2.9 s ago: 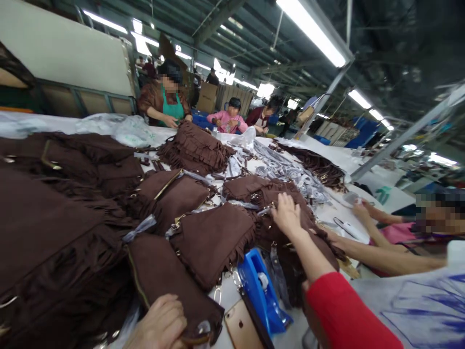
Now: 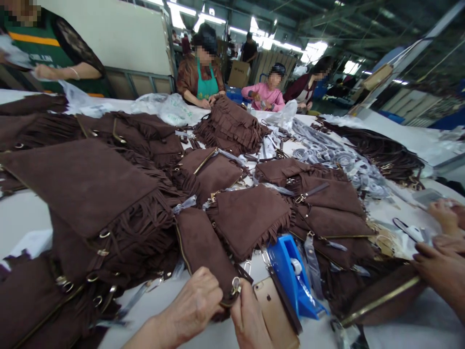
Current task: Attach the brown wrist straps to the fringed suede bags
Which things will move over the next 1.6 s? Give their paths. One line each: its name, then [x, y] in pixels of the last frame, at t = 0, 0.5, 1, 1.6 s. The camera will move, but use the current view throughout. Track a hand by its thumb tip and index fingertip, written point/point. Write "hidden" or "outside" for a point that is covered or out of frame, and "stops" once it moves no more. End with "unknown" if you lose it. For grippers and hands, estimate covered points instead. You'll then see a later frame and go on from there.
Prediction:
brown fringed suede bag: [203, 250] [194, 269] [202, 271] [189, 315]
plastic-wrapped wrist strap: [237, 290] hidden hidden [220, 279]
left hand: [226, 298]/[215, 310] [175, 283]/[178, 263] [190, 242]/[177, 247] [194, 278]/[204, 276]

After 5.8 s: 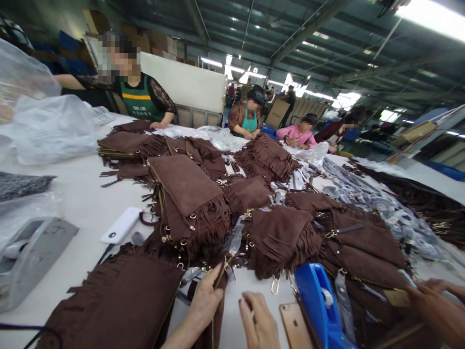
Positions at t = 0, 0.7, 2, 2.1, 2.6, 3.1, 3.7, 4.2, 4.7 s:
brown fringed suede bag: [212, 312] [204, 307] [211, 298] [213, 286] [250, 230] [286, 233] [278, 235] stops
brown fringed suede bag: [248, 192] [248, 192] [248, 192] [248, 192] [248, 192] [248, 192] [248, 192] [257, 191] [276, 205]
plastic-wrapped wrist strap: hidden [234, 257] [253, 264] [267, 258] [312, 201] [329, 220] hidden hidden hidden
left hand: [219, 293]/[227, 262] [213, 286]/[221, 262] [213, 294]/[215, 290] [222, 276]/[226, 270] [265, 213]/[264, 216] [298, 265]/[298, 245] unknown

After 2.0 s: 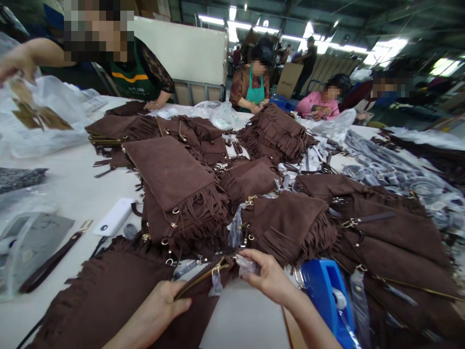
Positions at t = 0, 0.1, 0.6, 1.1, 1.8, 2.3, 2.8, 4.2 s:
brown fringed suede bag: [196, 302] [195, 292] [244, 224] [292, 223] [282, 225] stops
brown fringed suede bag: [251, 179] [251, 179] [251, 179] [251, 179] [251, 179] [259, 174] [273, 198] [249, 297]
plastic-wrapped wrist strap: [247, 264] [262, 261] [328, 188] [349, 209] hidden hidden hidden hidden
left hand: [193, 303]/[199, 296] [199, 289]/[208, 276] [259, 208]/[260, 211] [303, 263]/[306, 239] unknown
right hand: [245, 277]/[237, 262] [265, 285]/[257, 270] [344, 199]/[333, 193] [347, 216]/[343, 206] [274, 179]/[273, 178] [266, 170]/[270, 168] [281, 168]/[283, 157] [278, 334]/[277, 306]

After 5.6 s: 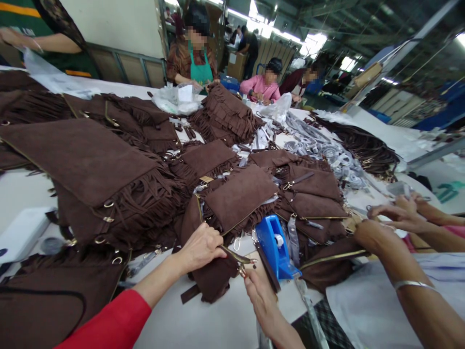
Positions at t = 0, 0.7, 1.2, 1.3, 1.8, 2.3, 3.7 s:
brown fringed suede bag: [209, 262] [191, 252] [169, 277] [166, 277] [168, 290] [161, 296] [151, 313]
plastic-wrapped wrist strap: [254, 305] [255, 304] [223, 253] [223, 249] [217, 258] [209, 238] [197, 254]
left hand: [226, 253]/[217, 251] [223, 300]/[207, 295] [183, 222]/[188, 214] [183, 229]/[193, 220] [198, 246]/[207, 236] [200, 236]/[206, 235] [191, 246]/[195, 248]
right hand: [246, 277]/[240, 272] [251, 259]/[249, 261] [225, 249]/[220, 250] [225, 246]/[220, 245] [211, 233]/[208, 232] [209, 234]/[207, 233] [241, 205]/[232, 209]

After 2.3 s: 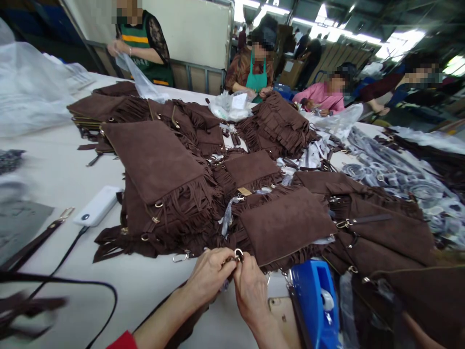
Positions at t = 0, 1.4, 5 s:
brown fringed suede bag: [182, 318] [169, 333] outside
plastic-wrapped wrist strap: [240, 267] [225, 282] hidden
left hand: [231, 261]/[238, 261] [220, 270]/[222, 271] [199, 346]/[214, 322]
right hand: [241, 262]/[239, 259] [286, 240]/[273, 241] [239, 323]/[231, 308]

